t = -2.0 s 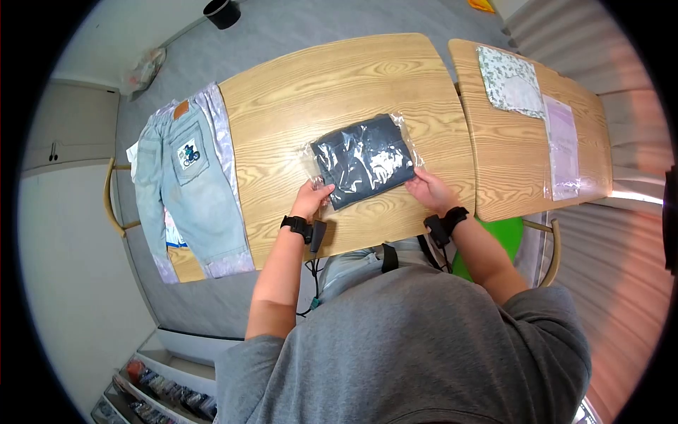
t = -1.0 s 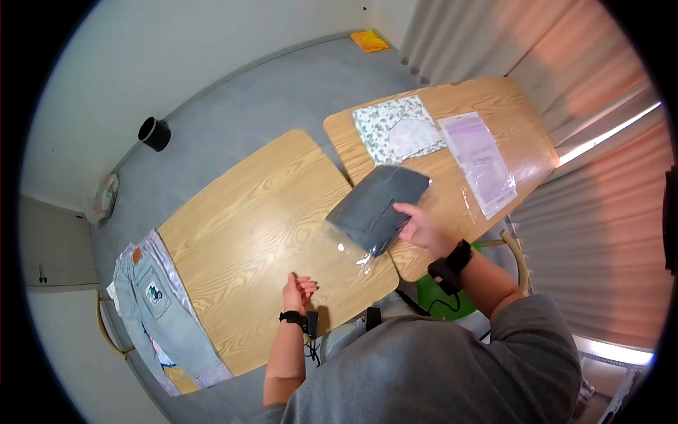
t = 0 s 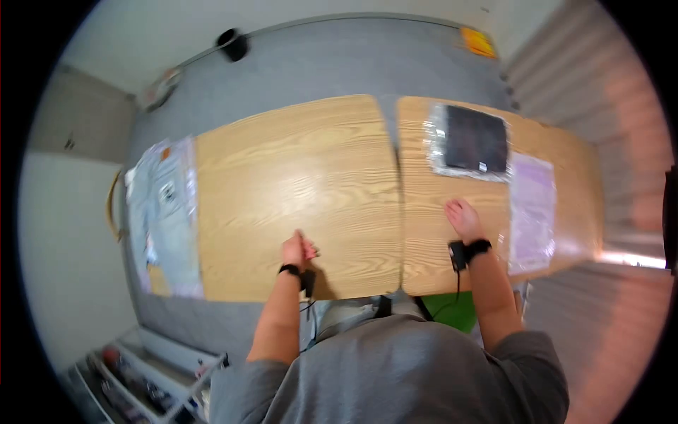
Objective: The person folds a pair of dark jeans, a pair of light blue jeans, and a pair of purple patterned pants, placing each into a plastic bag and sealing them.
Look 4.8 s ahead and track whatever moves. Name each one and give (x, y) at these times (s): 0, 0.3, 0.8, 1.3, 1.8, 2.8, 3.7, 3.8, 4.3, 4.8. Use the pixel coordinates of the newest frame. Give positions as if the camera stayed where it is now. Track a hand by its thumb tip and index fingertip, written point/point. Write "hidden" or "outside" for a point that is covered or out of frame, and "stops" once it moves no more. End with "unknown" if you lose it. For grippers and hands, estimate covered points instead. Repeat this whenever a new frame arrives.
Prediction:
light blue jeans: (164, 214) (164, 214) (162, 223) (164, 222) (165, 221) (192, 271) (304, 292) (329, 324) (394, 418) outside
left hand: (296, 227)/(309, 240) (293, 227)/(304, 238) (190, 244)/(185, 244) (192, 240)/(187, 241) (186, 241)/(188, 241) (219, 278)/(227, 266) (295, 303)/(295, 299) (322, 346)/(324, 339) outside outside/(456, 423)
right hand: (460, 196)/(453, 198) (407, 218)/(406, 220) (352, 231)/(355, 230) (333, 242)/(339, 236) (331, 248)/(337, 240) (295, 237)/(293, 243) (354, 304)/(378, 280) (368, 323)/(401, 300) outside/(436, 422) outside

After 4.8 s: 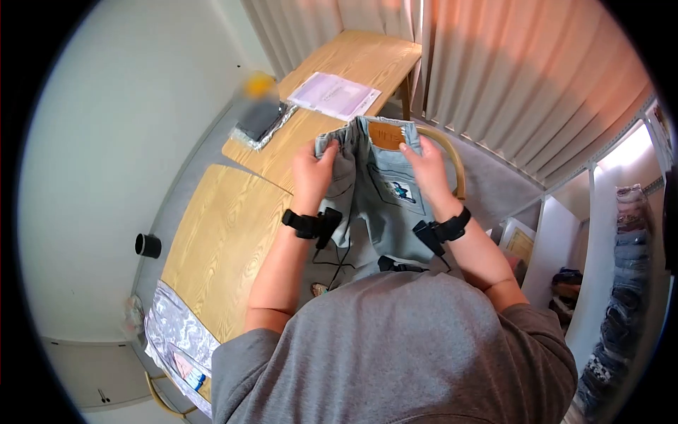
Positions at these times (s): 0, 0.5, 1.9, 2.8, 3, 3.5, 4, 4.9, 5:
light blue jeans: (371, 191) (358, 153) (353, 143) (311, 132) (296, 148) (236, 169) (247, 238) (227, 252) (227, 252)
left hand: (337, 142)/(330, 146) (359, 147)/(347, 130) (350, 92)/(332, 74) (278, 36)/(247, 21) (256, 55)/(226, 39) (150, 115)/(126, 103) (168, 273)/(169, 273) (229, 274)/(222, 267) (239, 267)/(229, 260)
right hand: (400, 144)/(400, 135) (366, 154)/(366, 140) (395, 172)/(394, 157) (385, 212)/(387, 208) (382, 206)/(383, 200) (354, 214)/(352, 206) (337, 174)/(336, 166) (272, 208)/(283, 202) (265, 210)/(276, 210)

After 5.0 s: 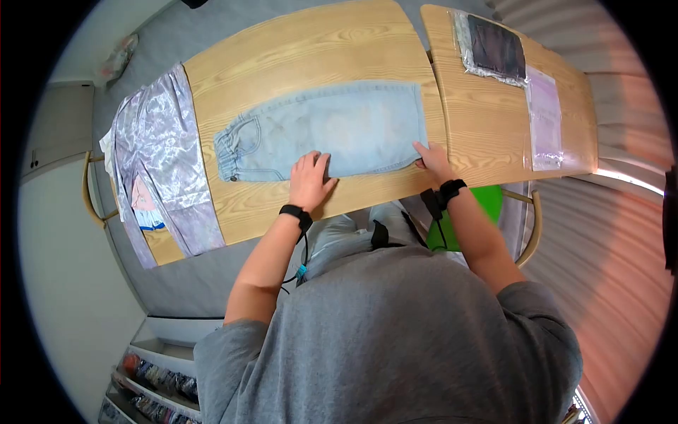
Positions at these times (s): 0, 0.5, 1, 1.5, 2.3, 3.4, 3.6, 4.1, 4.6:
left hand: (332, 176)/(327, 155) (330, 173)/(328, 155) (338, 170)/(338, 165) (333, 167)/(332, 162) (326, 193)/(336, 174) (332, 171)/(326, 167) (329, 160)/(323, 162) (326, 151)/(319, 158) (328, 151)/(319, 156)
right hand: (415, 140)/(418, 146) (423, 136)/(422, 143) (410, 156)/(409, 149) (344, 188)/(350, 178) (364, 203)/(353, 191) (426, 160)/(424, 152) (428, 149)/(429, 146) (423, 139)/(432, 130) (425, 144)/(440, 140)

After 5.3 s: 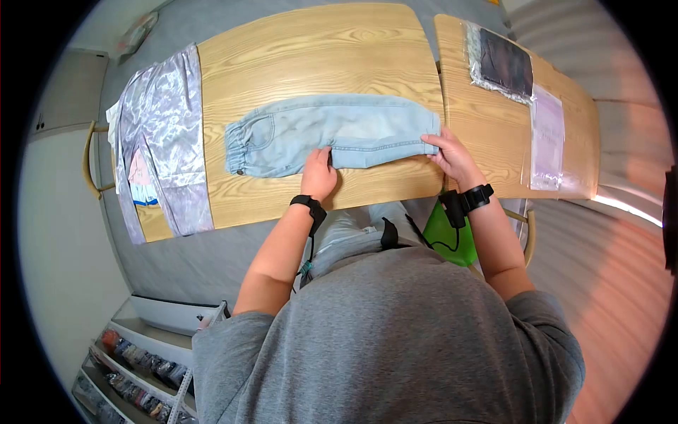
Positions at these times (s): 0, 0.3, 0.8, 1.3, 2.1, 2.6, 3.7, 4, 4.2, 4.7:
light blue jeans: (334, 131) (296, 132) (277, 140) (273, 141) (279, 142) (273, 143) (312, 139) stops
left hand: (328, 163)/(329, 146) (335, 170)/(328, 150) (317, 164)/(322, 163) (242, 158)/(245, 145) (243, 153)/(232, 154) (228, 152)/(222, 154) (299, 170)/(298, 145) (295, 171)/(296, 145) (296, 169)/(295, 145) (334, 147)/(336, 121)
right hand: (423, 132)/(420, 125) (311, 128)/(324, 99) (296, 157)/(287, 139) (301, 169)/(293, 149) unknown

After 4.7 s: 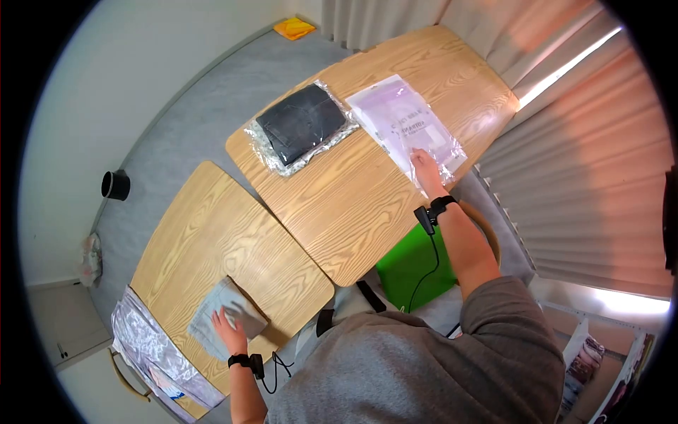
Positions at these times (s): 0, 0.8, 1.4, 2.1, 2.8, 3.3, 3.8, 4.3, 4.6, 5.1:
light blue jeans: (227, 320) (227, 320) (227, 321) (279, 271) (268, 261) (247, 337) (255, 329) (233, 313) (233, 313) (209, 302)
clear plastic bag: (406, 135) (245, 283) (208, 333) (204, 300) (199, 310) (191, 313) (190, 306) (186, 299) (189, 294) (183, 294)
left hand: (235, 320)/(221, 305) (219, 316)/(215, 306) (205, 365)/(197, 358) (196, 337)/(188, 331) (238, 345)/(228, 333) (220, 343)/(205, 328) (217, 339)/(205, 323) (219, 344)/(206, 333) (220, 341)/(216, 344) (218, 342)/(219, 343)
right hand: (411, 155)/(410, 157) (241, 339)/(244, 336) (234, 314)/(239, 309) (312, 271)/(305, 272) (278, 261)/(279, 245) (248, 332)/(243, 320) (245, 322)/(239, 312) (222, 300)/(225, 301) (235, 317)/(233, 301) (209, 301)/(205, 290)

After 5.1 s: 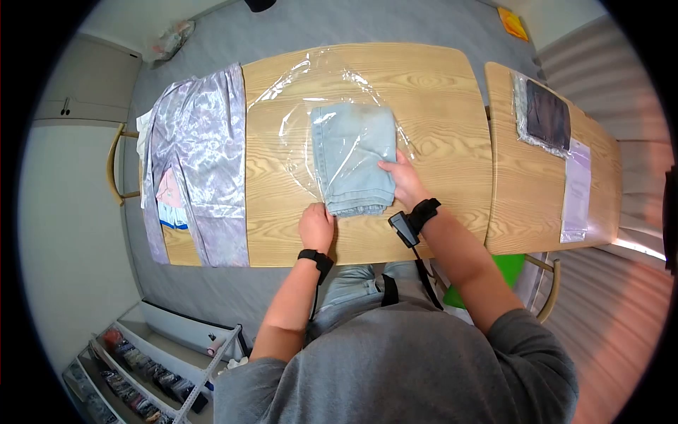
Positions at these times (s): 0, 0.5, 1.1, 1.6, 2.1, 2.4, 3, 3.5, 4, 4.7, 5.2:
light blue jeans: (355, 158) (362, 160) (356, 147) (346, 133) (336, 129) (323, 119) (323, 138) (317, 139) (317, 137) (294, 113) (300, 125)
clear plastic bag: (331, 125) (336, 125) (335, 127) (337, 121) (327, 122) (324, 129) (326, 143) (320, 145) (320, 142) (316, 144) (321, 161)
left hand: (327, 206)/(324, 208) (327, 204)/(326, 212) (328, 200)/(327, 207) (332, 196)/(331, 204) (334, 198)/(334, 206) (331, 207)/(329, 216) (321, 223)/(318, 232) (319, 219)/(318, 226) (348, 233)/(330, 208) (353, 247)/(333, 214) (338, 259)/(325, 233)
right hand: (379, 160)/(378, 145) (388, 168)/(396, 151) (348, 204)/(338, 179) (346, 177)/(353, 151) (339, 175)/(335, 175) (336, 158)/(331, 160) (352, 169)/(358, 163) (306, 188)/(292, 161) (316, 179)/(293, 161) (266, 165)/(255, 143) (332, 199)/(329, 177)

